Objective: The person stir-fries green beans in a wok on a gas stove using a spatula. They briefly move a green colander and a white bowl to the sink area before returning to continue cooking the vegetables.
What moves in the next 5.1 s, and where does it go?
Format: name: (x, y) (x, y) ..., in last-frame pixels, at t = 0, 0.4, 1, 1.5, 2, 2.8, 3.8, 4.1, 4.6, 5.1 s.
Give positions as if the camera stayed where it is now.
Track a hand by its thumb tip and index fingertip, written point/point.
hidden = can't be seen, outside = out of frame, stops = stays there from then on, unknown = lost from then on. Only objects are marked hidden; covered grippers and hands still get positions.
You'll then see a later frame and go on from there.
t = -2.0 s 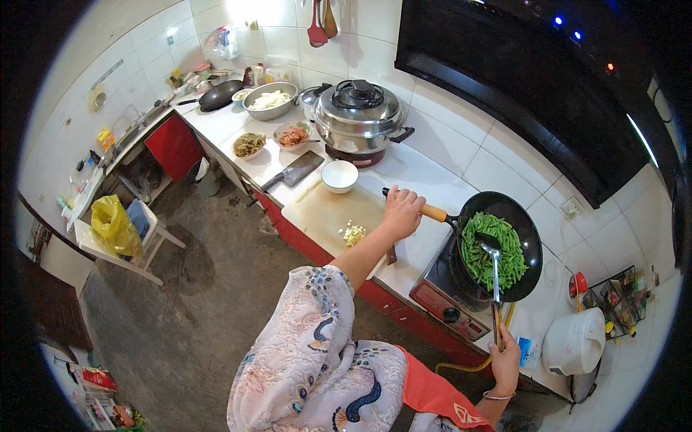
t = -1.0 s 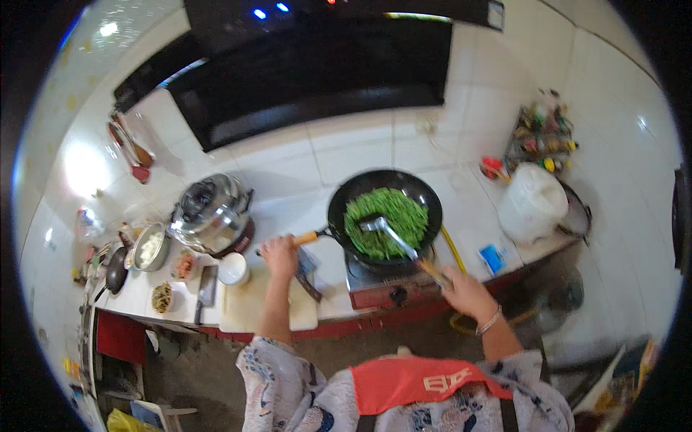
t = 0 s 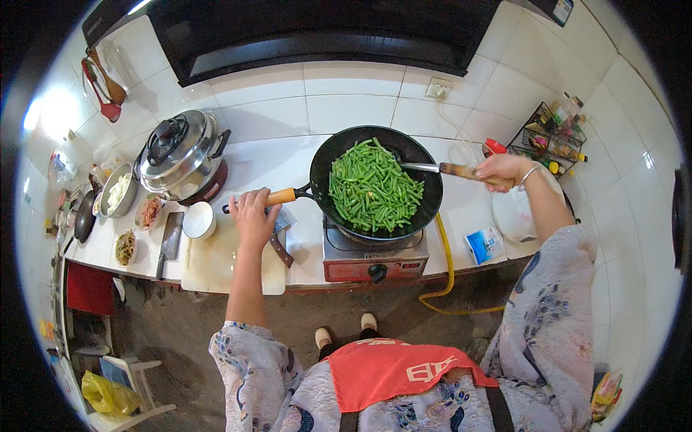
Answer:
metal spatula with wooden handle: (441, 168) (424, 201) (422, 216) (462, 180) (452, 157) (461, 219) (438, 178) (453, 155) (410, 205) (447, 231)
right hand: (479, 175)/(482, 181) (477, 225)/(463, 205) (460, 233)/(458, 230) (491, 185)/(499, 196) (492, 177)/(482, 167) (533, 230)/(504, 223) (478, 196)/(470, 186) (497, 175)/(484, 160) (476, 214)/(442, 208) (504, 237)/(487, 233)

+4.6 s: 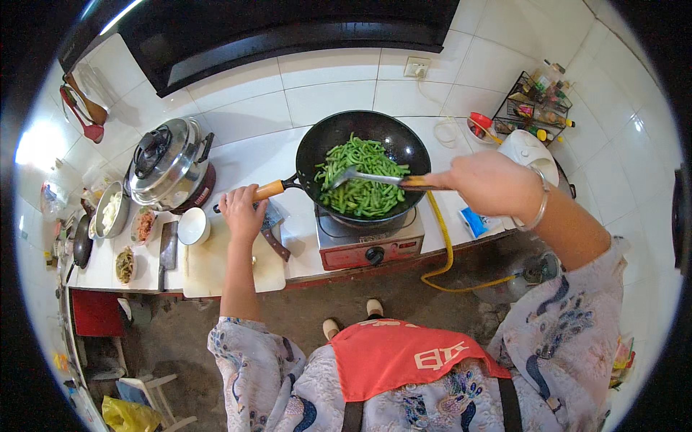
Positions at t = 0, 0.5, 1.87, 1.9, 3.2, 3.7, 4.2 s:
metal spatula with wooden handle: (398, 181) (439, 204) (393, 130) (391, 134) (388, 151) (431, 203) (443, 212)
right hand: (466, 184)/(431, 182) (497, 204)/(480, 202) (443, 143)/(425, 133) (440, 145)/(421, 136) (438, 172)/(412, 159) (485, 247)/(467, 225) (496, 255)/(481, 233)

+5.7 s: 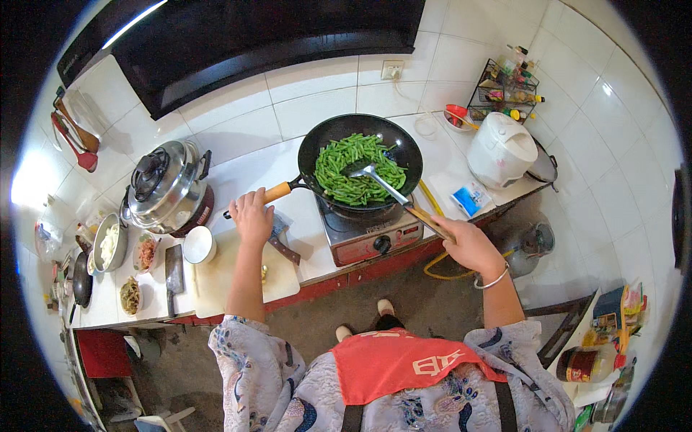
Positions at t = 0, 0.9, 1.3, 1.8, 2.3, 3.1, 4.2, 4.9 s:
metal spatula with wooden handle: (400, 199) (454, 160) (453, 161) (434, 166) (383, 169) (423, 181) (416, 186) (396, 194)
right hand: (446, 241)/(435, 218) (474, 156)/(468, 161) (468, 155)/(463, 160) (461, 165)/(456, 170) (411, 175)/(406, 178) (447, 193)/(440, 189) (430, 215)/(428, 207) (421, 218)/(417, 214)

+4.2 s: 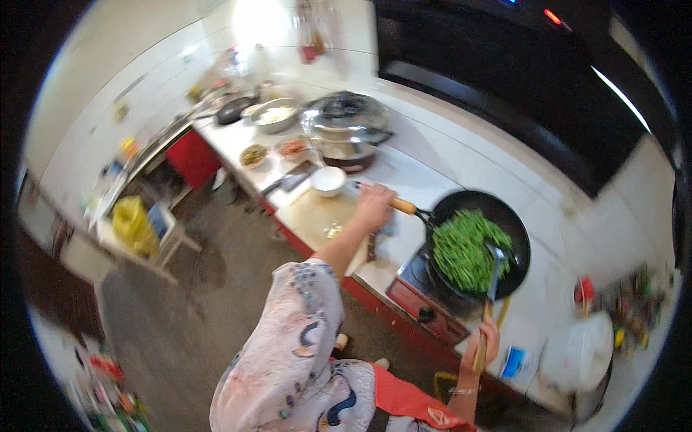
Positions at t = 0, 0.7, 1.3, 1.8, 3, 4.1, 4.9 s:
metal spatula with wooden handle: (490, 300) (464, 286) (447, 301) (452, 308) (455, 318) (451, 317) (448, 313)
left hand: (387, 209)/(390, 196) (384, 211)/(390, 192) (386, 213)/(394, 192) (386, 215)/(394, 193) (365, 209)/(368, 200) (205, 213)/(224, 210) (229, 250)/(263, 260)
right hand: (473, 331)/(480, 324) (459, 320)/(462, 315) (441, 345)/(441, 336) (466, 331)/(463, 324) (433, 344)/(452, 336) (447, 348)/(456, 339) (434, 351)/(436, 347)

